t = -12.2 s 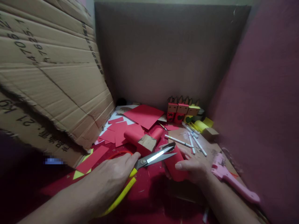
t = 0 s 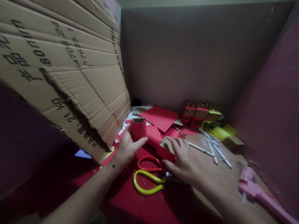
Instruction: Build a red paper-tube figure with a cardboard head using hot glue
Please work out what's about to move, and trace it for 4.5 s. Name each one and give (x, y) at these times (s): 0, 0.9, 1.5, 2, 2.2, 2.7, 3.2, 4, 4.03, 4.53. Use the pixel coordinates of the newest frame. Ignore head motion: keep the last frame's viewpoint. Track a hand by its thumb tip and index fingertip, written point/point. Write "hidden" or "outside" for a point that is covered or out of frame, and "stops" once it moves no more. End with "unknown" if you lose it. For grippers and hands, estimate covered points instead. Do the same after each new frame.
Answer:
red paper-covered cardboard tube: (138, 130) (136, 133) (150, 131) (151, 130) (156, 131) (158, 134) (163, 136) (165, 139) (165, 139) (163, 137)
red tube figure with cardboard head: (164, 144) (173, 135) (183, 133) (182, 134) (182, 133) (184, 132) (188, 132) (186, 135) stops
left hand: (149, 137)/(141, 126) (146, 138)/(139, 128) (159, 140)/(156, 132) (158, 134)/(158, 129) (162, 136)/(162, 131) (165, 140)/(163, 130) (172, 147)/(167, 133) (171, 148)/(170, 137) (171, 148)/(170, 137) (169, 146)/(167, 135)
right hand: (168, 157)/(167, 139) (183, 136)/(184, 128) (195, 128)/(193, 130) (195, 127)/(190, 130) (197, 127)/(190, 132) (181, 143)/(188, 131) (184, 141)/(193, 132) (183, 145)/(190, 134) (183, 145)/(190, 134) (182, 146)/(186, 133)

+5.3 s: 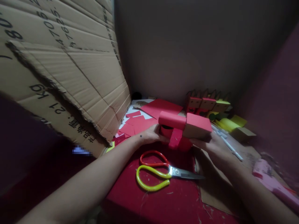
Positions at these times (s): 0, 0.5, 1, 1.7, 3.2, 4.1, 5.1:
red paper-covered cardboard tube: (166, 132) (166, 133) (166, 135) (169, 135) (180, 136) (163, 145) (164, 143)
red tube figure with cardboard head: (192, 126) (193, 127) (195, 127) (195, 127) (227, 133) (194, 134) (194, 131)
left hand: (171, 142)/(171, 132) (172, 142)/(170, 133) (158, 142)/(165, 132) (175, 144)/(174, 131) (184, 148)/(184, 138) (168, 156)/(171, 139) (168, 156)/(170, 142)
right hand: (189, 138)/(192, 125) (190, 138)/(191, 126) (191, 138)/(191, 129) (191, 139)/(190, 130) (229, 148)/(232, 140) (196, 150)/(195, 130) (192, 149)/(190, 136)

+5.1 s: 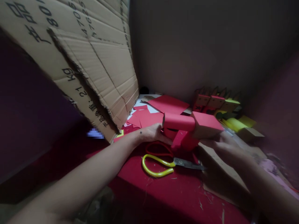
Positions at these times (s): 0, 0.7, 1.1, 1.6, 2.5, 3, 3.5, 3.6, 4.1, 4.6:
scissors with red and yellow handles: (173, 162) (173, 162) (173, 162) (173, 162) (173, 162) (171, 157) (157, 145) (162, 147) stops
red paper-covered cardboard tube: (170, 134) (171, 134) (170, 132) (170, 132) (195, 138) (204, 137) (222, 133) (221, 134) (215, 137) (213, 138)
red tube figure with cardboard head: (199, 126) (204, 124) (200, 119) (184, 116) stops
left hand: (174, 145)/(176, 134) (170, 148)/(175, 139) (171, 147)/(174, 136) (174, 147)/(178, 131) (180, 150)/(180, 136) (167, 162)/(166, 159) (152, 151)/(151, 150) (157, 155)/(156, 152) (152, 157)/(154, 150) (148, 161)/(152, 152)
right hand: (198, 140)/(196, 129) (200, 136)/(200, 127) (196, 132)/(196, 122) (193, 135)/(195, 121) (187, 142)/(190, 130) (198, 145)/(199, 127) (210, 135)/(217, 121) (210, 136)/(216, 124) (207, 141)/(213, 124) (208, 141)/(211, 126)

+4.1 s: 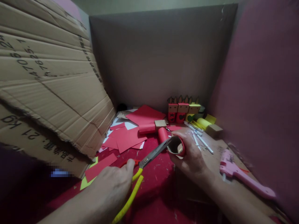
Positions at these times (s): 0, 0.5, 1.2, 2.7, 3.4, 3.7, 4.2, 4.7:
scissors with red and yellow handles: (140, 166) (140, 167) (142, 168) (140, 173) (133, 166) (137, 173) (142, 176) (144, 175)
red paper-covered cardboard tube: (177, 147) (176, 148) (175, 149) (173, 153) (181, 165) (186, 167) stops
left hand: (126, 183)/(130, 173) (123, 188)/(129, 175) (123, 190)/(130, 176) (126, 191)/(132, 182) (126, 175)/(127, 174) (129, 181)/(131, 173) (133, 186)/(134, 182) (136, 186)/(136, 186)
right hand: (173, 151)/(172, 136) (174, 151)/(171, 137) (173, 151)/(169, 141) (168, 156)/(167, 144) (185, 163)/(172, 155) (190, 159)/(175, 156) (190, 163)/(174, 160) (189, 160)/(171, 161)

